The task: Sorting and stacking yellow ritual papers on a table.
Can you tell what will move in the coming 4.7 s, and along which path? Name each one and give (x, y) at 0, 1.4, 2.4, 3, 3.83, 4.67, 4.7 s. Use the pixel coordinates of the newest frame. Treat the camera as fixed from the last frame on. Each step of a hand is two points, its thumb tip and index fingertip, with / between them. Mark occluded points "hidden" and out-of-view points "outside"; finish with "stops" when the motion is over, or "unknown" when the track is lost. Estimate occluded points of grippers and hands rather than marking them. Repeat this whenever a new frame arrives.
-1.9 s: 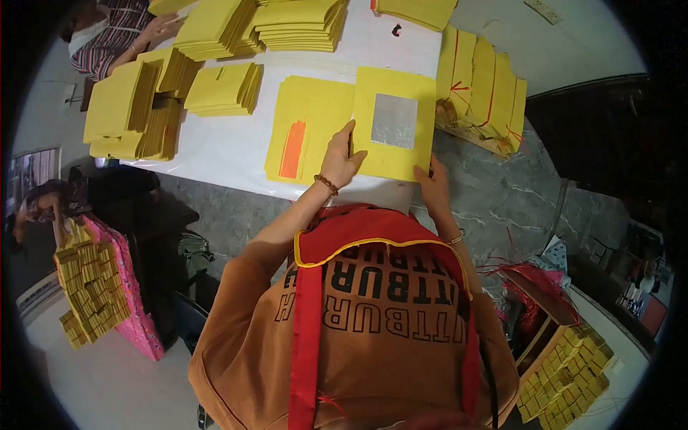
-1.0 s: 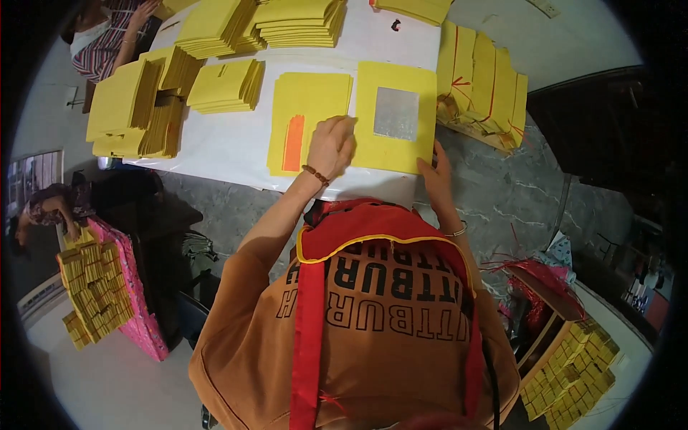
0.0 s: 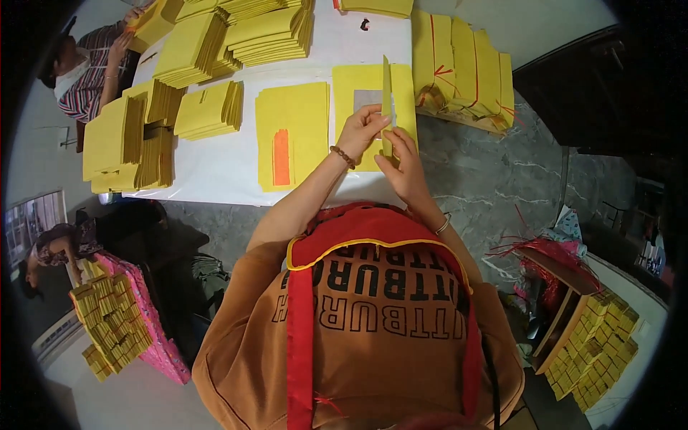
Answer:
left hand: (387, 116)/(388, 109) (387, 116)/(386, 126) (399, 122)/(390, 111) (388, 120)/(384, 115) (397, 124)/(391, 110) stops
right hand: (380, 159)/(387, 135) (417, 148)/(427, 135) (400, 158)/(408, 134) (416, 144)/(408, 135) (399, 146)/(395, 135) (402, 139)/(398, 135) (402, 139)/(397, 134)

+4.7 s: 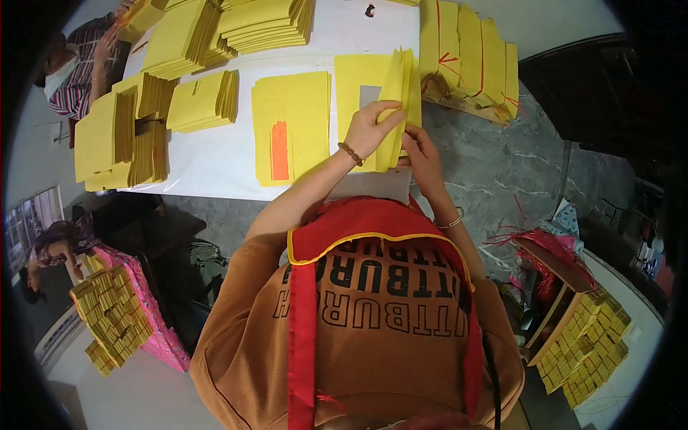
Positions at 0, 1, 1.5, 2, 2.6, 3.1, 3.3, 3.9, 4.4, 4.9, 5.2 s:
left hand: (398, 118)/(398, 104) (399, 119)/(395, 109) (381, 117)/(378, 119) (387, 125)/(383, 125) (375, 118)/(371, 117) (372, 118)/(368, 117) (373, 116)/(369, 116) (378, 120)/(375, 120) (384, 115)/(379, 116) (393, 124)/(379, 93) (388, 121)/(368, 91)
right hand: (406, 135)/(401, 129) (401, 146)/(401, 130) (415, 141)/(418, 123) (418, 145)/(425, 125) (438, 257)/(433, 244) (469, 280)/(445, 278) (535, 291)/(535, 264) (442, 196)/(438, 191) (412, 132)/(406, 122) (423, 113)/(405, 106) (421, 114)/(404, 111)

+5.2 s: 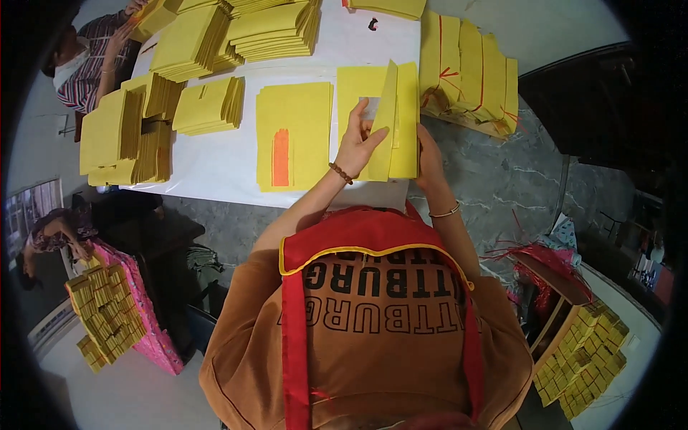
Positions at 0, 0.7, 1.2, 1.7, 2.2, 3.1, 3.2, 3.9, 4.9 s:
yellow paper sheaf with silver foil square: (380, 120) (377, 123) (377, 123) (377, 121) (377, 121) (379, 120) (379, 118) (354, 77) (388, 128)
left hand: (386, 132)/(368, 103) (399, 185)/(404, 140) (369, 180)/(376, 145) (364, 145)/(362, 143) (359, 141)/(367, 126) (362, 147)/(365, 134) (360, 145)/(362, 132) (328, 114)/(331, 108) (298, 146)/(294, 136)
right hand: (419, 125)/(402, 122) (416, 126)/(405, 121) (410, 128)/(421, 107) (423, 124)/(414, 116) (409, 153)/(406, 141) (427, 139)/(419, 131) (425, 140)/(418, 131) (418, 146)/(421, 129) (426, 136)/(412, 131)

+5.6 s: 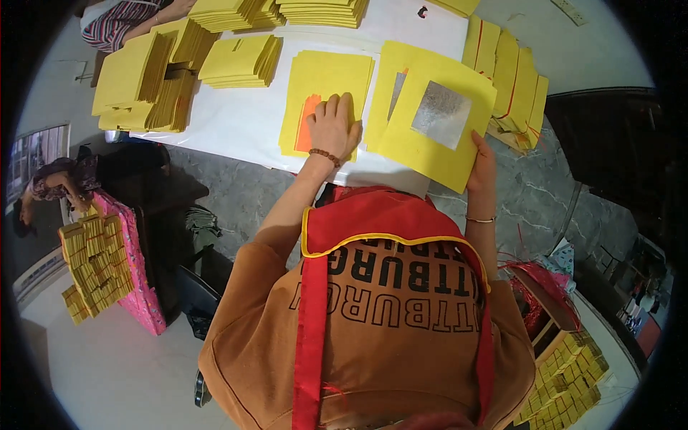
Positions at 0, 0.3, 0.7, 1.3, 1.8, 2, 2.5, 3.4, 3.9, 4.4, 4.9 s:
yellow paper sheaf with silver foil square: (439, 116) (436, 117) (428, 117) (415, 115) (414, 111) (382, 103) (321, 109) (326, 106) (318, 95) (327, 106) (310, 115)
left hand: (357, 125)/(346, 96) (336, 112)/(326, 83) (317, 106)/(317, 93) (325, 108)/(329, 96) (350, 100)/(351, 93) (345, 105)/(343, 87) (297, 116)/(290, 97) (302, 109)/(286, 88) (301, 105)/(299, 84) (286, 112)/(299, 92) (261, 135)/(245, 98)
right hand: (473, 132)/(462, 124) (470, 133)/(460, 125) (464, 131)/(450, 124) (452, 125)/(439, 117) (454, 119)/(436, 108) (427, 110)/(410, 99) (337, 140)/(357, 113) (332, 124)/(356, 105) (340, 116)/(366, 94) (356, 95)/(387, 55) (354, 104)/(350, 89)

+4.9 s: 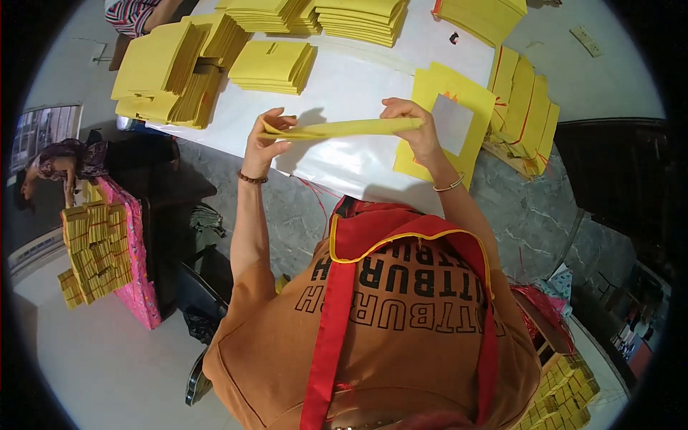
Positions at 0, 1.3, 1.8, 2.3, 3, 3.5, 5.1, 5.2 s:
yellow paper sheaf with silver foil square: (342, 129) (360, 107) (387, 115) (394, 140) (385, 129) (357, 133) (356, 142) (359, 142)
left hand: (291, 143)/(278, 105) (330, 139)/(321, 124) (348, 172)/(345, 137) (346, 106)/(350, 86) (359, 111)/(353, 87) (334, 111)/(319, 88) (364, 129)/(363, 116) (373, 131)/(370, 117)
right hand: (386, 124)/(383, 109) (420, 122)/(407, 103) (418, 123)/(410, 115) (427, 139)/(416, 124) (435, 127)/(409, 115) (372, 146)/(362, 135) (379, 143)/(365, 136) (372, 148)/(370, 134)

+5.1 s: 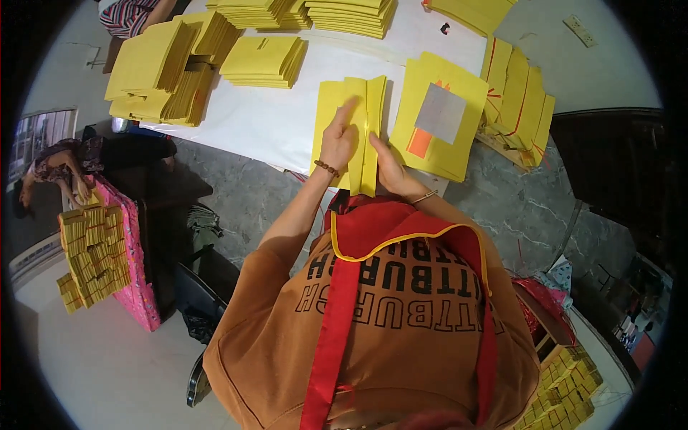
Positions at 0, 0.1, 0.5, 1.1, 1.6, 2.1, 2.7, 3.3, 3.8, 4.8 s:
left hand: (357, 120)/(357, 107) (367, 121)/(364, 108) (380, 126)/(368, 108) (358, 121)/(359, 112) (372, 123)/(366, 109) (369, 123)/(362, 108) (371, 127)/(363, 109) (371, 131)/(363, 111) (368, 131)/(362, 111) (366, 126)/(359, 115)
right hand: (373, 134)/(359, 128) (366, 139)/(364, 125) (349, 164)/(364, 121) (385, 129)/(362, 125) (387, 128)/(365, 123) (378, 133)/(368, 125) (373, 137)/(367, 128) stops

